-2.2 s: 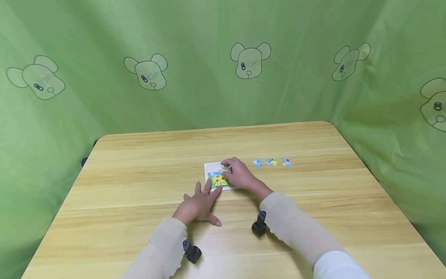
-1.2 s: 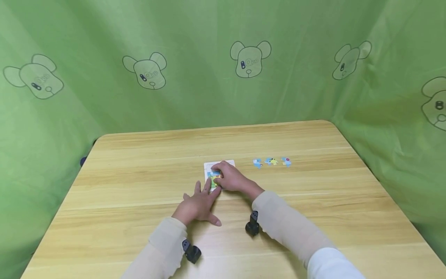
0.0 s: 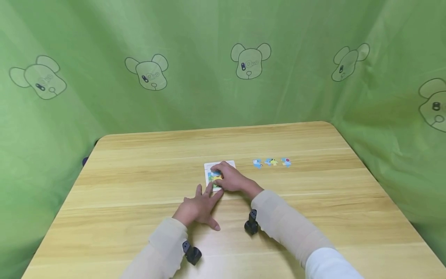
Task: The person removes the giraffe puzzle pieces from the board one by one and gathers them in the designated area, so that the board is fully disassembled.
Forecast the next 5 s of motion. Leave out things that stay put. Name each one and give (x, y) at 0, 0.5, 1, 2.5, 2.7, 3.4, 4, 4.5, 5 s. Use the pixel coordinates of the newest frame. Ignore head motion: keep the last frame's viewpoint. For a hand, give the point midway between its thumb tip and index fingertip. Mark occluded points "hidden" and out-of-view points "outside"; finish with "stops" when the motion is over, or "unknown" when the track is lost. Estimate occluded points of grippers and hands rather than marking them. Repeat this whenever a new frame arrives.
blue, green and yellow puzzle piece: (213, 175) (213, 175) (214, 175) (213, 175) (213, 175) (214, 173) (217, 171) (223, 175) (233, 177)
right hand: (224, 175) (223, 175) (224, 175) (224, 176) (224, 175) (226, 173) (230, 169) (236, 171) (244, 171)

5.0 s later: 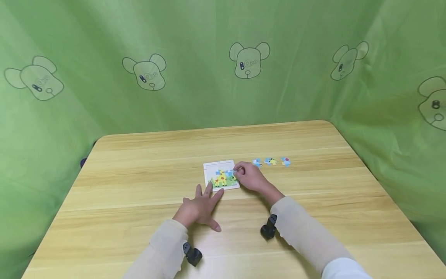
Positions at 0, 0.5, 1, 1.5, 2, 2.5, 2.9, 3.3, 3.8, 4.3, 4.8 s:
blue, green and yellow puzzle piece: (233, 177) (242, 177) (251, 176) (260, 175) stops
right hand: (244, 171) (254, 172) (264, 171) (273, 171) (273, 173) (273, 174) (273, 174) (268, 168) (243, 167) (236, 173) (231, 173)

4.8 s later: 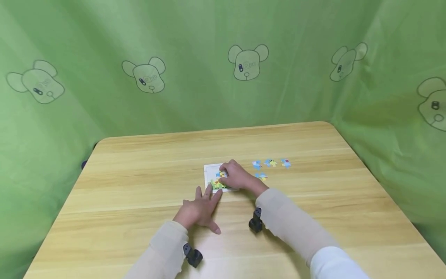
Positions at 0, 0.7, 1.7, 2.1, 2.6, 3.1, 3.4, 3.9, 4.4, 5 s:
yellow giraffe neck puzzle piece: (222, 176) (221, 176) (222, 174) (222, 174) (225, 172) (230, 171) (238, 170) (251, 169) (264, 168) (274, 172)
right hand: (230, 174) (229, 176) (230, 174) (230, 172) (233, 172) (239, 169) (246, 168) (258, 167) (274, 166) (284, 170)

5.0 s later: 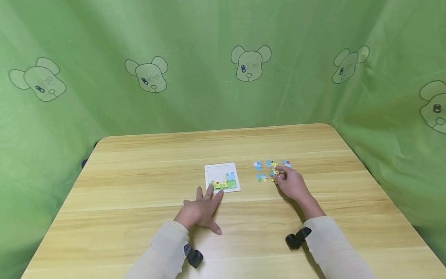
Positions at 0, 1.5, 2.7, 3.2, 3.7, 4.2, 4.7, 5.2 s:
right hand: (285, 172) (286, 173) (251, 174) (244, 174) (240, 174) stops

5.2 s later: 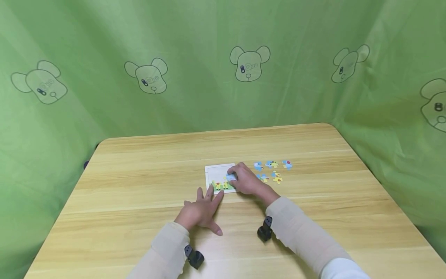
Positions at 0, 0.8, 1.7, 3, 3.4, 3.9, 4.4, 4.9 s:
light blue sky puzzle piece: (231, 177) (231, 177) (230, 177) (230, 177) (237, 173) (255, 167) (274, 164) (287, 168)
right hand: (240, 176) (239, 175) (240, 176) (241, 177) (248, 171) (266, 165) (286, 162) (297, 165)

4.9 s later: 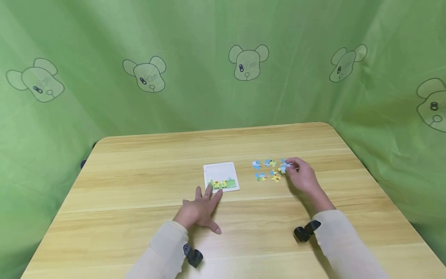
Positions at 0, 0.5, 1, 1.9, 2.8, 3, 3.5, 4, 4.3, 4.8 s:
light blue sky puzzle piece: (285, 167) (290, 173) (290, 173) hidden (290, 174) stops
right hand: (295, 164) (300, 170) (299, 171) (282, 163) (241, 170) (232, 175) (224, 179) (222, 182) stops

